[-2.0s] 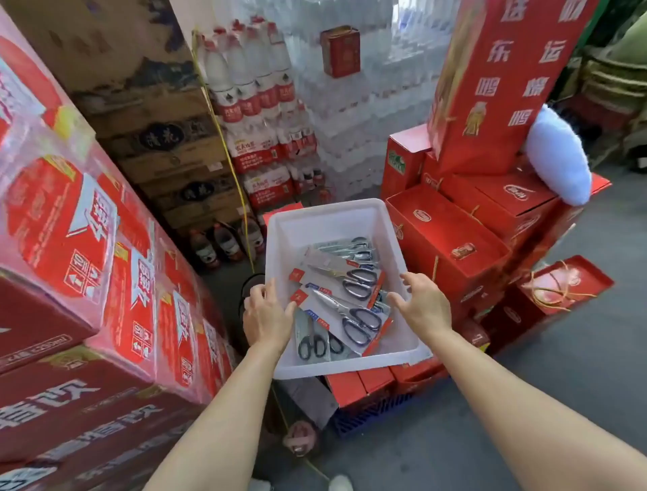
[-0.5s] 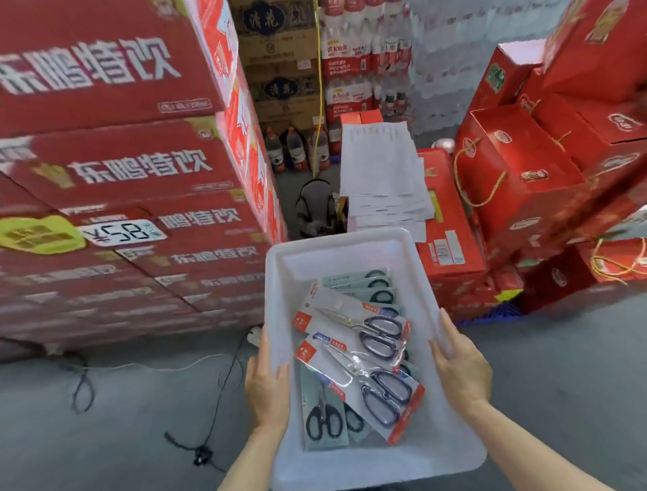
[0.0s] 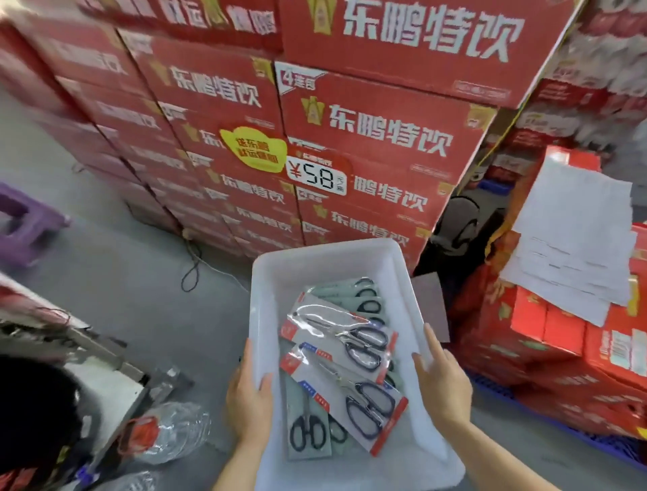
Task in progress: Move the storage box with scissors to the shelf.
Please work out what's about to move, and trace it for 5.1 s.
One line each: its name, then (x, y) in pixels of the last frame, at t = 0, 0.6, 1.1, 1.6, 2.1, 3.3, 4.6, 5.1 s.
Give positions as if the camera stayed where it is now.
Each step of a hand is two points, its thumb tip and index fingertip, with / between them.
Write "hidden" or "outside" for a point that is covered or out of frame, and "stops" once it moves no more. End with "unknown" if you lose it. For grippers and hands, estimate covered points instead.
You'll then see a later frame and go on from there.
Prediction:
white plastic storage box: (344, 370) (164, 236) (92, 186) outside outside outside outside outside
left hand: (268, 377)/(248, 342) (127, 289)/(91, 270) (66, 263)/(19, 248) outside outside outside outside outside
right hand: (417, 351)/(430, 320) (255, 214)/(259, 189) (178, 169)/(177, 145) (96, 145)/(95, 126) (46, 123)/(42, 105) outside outside outside

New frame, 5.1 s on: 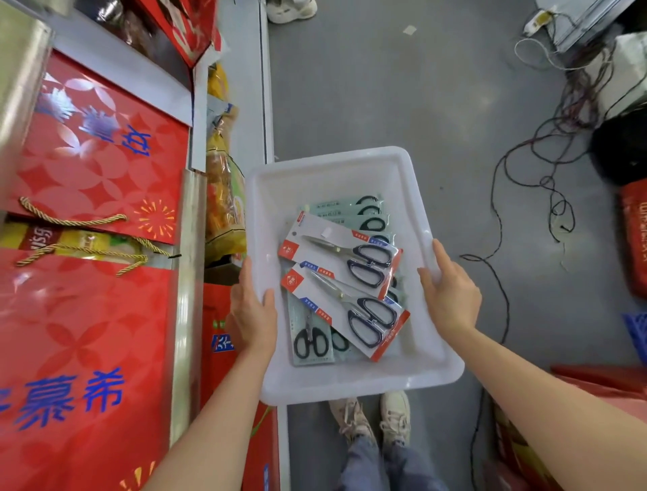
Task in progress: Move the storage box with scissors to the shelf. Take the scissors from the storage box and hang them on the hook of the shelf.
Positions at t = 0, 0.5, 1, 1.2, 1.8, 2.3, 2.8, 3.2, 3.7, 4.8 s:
scissors on red and white card: (346, 309) (343, 310) (345, 299) (322, 289) hidden hidden hidden hidden hidden hidden
scissors on red and white card: (343, 253) (337, 248) (349, 238) (346, 223) hidden hidden hidden hidden hidden hidden
left hand: (269, 289)/(246, 258) (336, 297)/(301, 300) (314, 287)/(298, 275) (293, 273)/(257, 257) unknown
right hand: (426, 265)/(440, 238) (350, 262)/(356, 226) (344, 268)/(363, 221) (340, 249)/(374, 193) unknown

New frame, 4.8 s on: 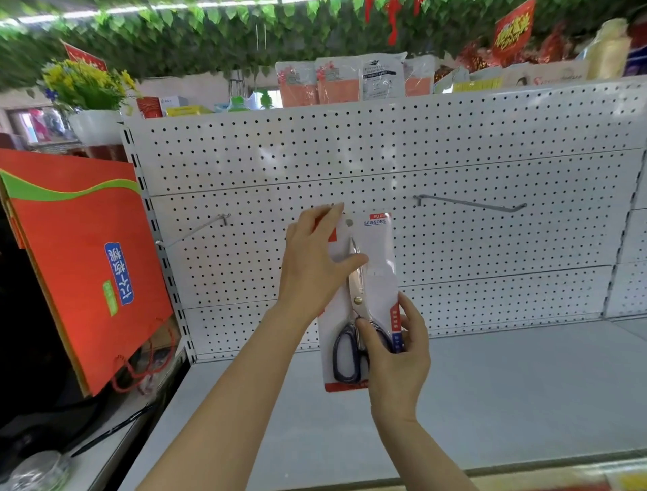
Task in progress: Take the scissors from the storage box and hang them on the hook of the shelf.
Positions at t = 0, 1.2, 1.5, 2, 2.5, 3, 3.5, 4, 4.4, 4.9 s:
scissors on red and white card: (359, 301) (340, 265) stops
black scissors in pale green pack: outside outside outside outside outside outside outside outside outside (590, 361)
left hand: (364, 255)/(337, 201) (349, 250)/(329, 203) (394, 305)/(368, 273) outside outside outside outside outside outside (587, 378)/(545, 328)
right hand: (362, 319)/(398, 291) (360, 293)/(381, 268) (462, 329)/(484, 304) outside outside outside outside outside outside outside

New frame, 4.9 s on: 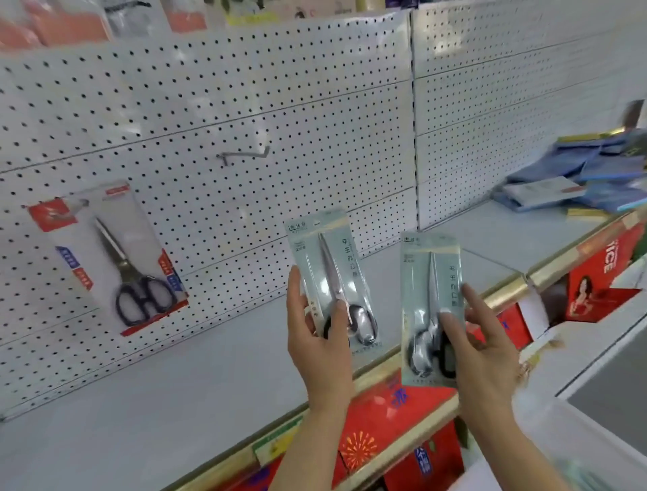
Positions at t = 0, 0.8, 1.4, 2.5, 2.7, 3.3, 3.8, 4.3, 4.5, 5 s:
black scissors in pale green pack: (334, 283) (291, 211) (267, 215) hidden hidden hidden hidden hidden hidden hidden
black scissors in pale green pack: (432, 310) (365, 232) (321, 227) (272, 212) (265, 203) (245, 197) stops
left hand: (341, 298)/(296, 266) (296, 217)/(250, 188) (283, 221)/(242, 196) (266, 188)/(236, 147) (268, 189)/(229, 147) (419, 302)/(411, 263) (536, 484)/(527, 447) outside outside outside
right hand: (444, 314)/(462, 283) (376, 228)/(392, 191) (334, 218)/(347, 181) (280, 208)/(287, 182) (295, 212)/(306, 186) (464, 300)/(478, 271) (614, 487)/(627, 470) outside outside outside

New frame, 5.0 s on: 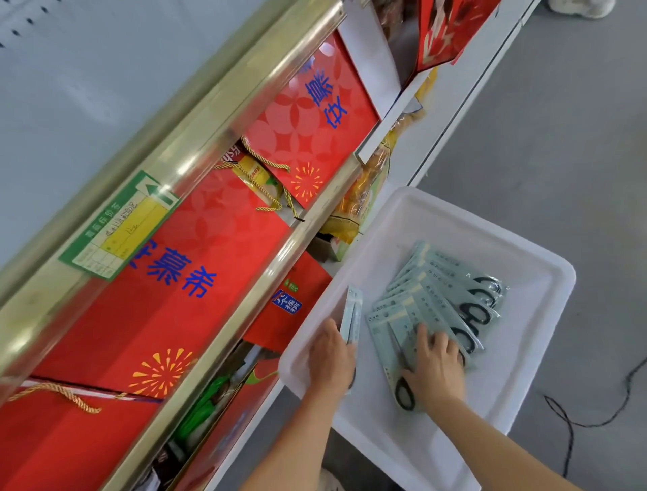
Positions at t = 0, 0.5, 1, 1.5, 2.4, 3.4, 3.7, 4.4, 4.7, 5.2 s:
black scissors in pale green pack: (350, 329) (330, 319) (311, 313) hidden hidden hidden hidden hidden hidden hidden
black scissors in pale green pack: (417, 339) (388, 330) (392, 311) (187, 192) hidden hidden hidden hidden hidden hidden
left hand: (351, 338)/(339, 333) (326, 326)/(319, 314) (310, 319)/(291, 292) unknown
right hand: (399, 369)/(423, 328) (384, 350)/(390, 309) (411, 309)/(402, 285) (161, 181)/outside unknown

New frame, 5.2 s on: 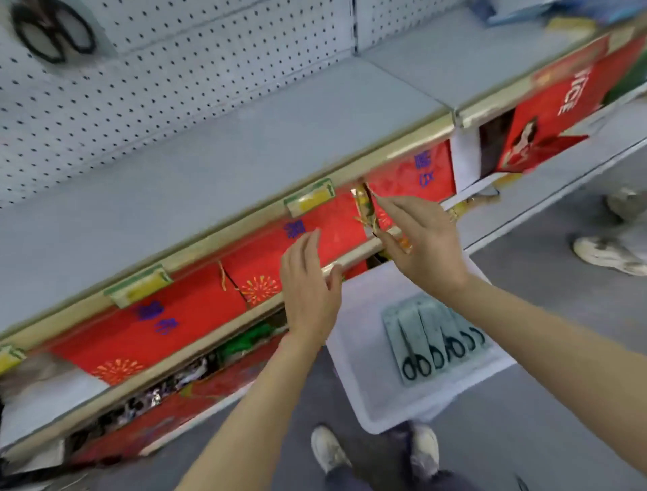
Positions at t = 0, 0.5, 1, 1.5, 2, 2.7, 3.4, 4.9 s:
black scissors in pale green pack: (406, 344) (406, 344) (378, 337) (377, 338) (351, 285) (17, 17) outside hidden
black scissors in pale green pack: (432, 338) (432, 338) (432, 338) (407, 327) (399, 280) (195, 9) outside outside
left hand: (335, 263)/(315, 232) (429, 344)/(388, 337) (395, 340)/(359, 323) (370, 332)/(360, 317) (357, 294)/(321, 270) (70, 52)/outside outside outside
right hand: (383, 224)/(382, 198) (460, 326)/(458, 310) (427, 343)/(427, 322) (413, 336)/(422, 309) (399, 291)/(413, 254) (227, 67)/outside outside outside

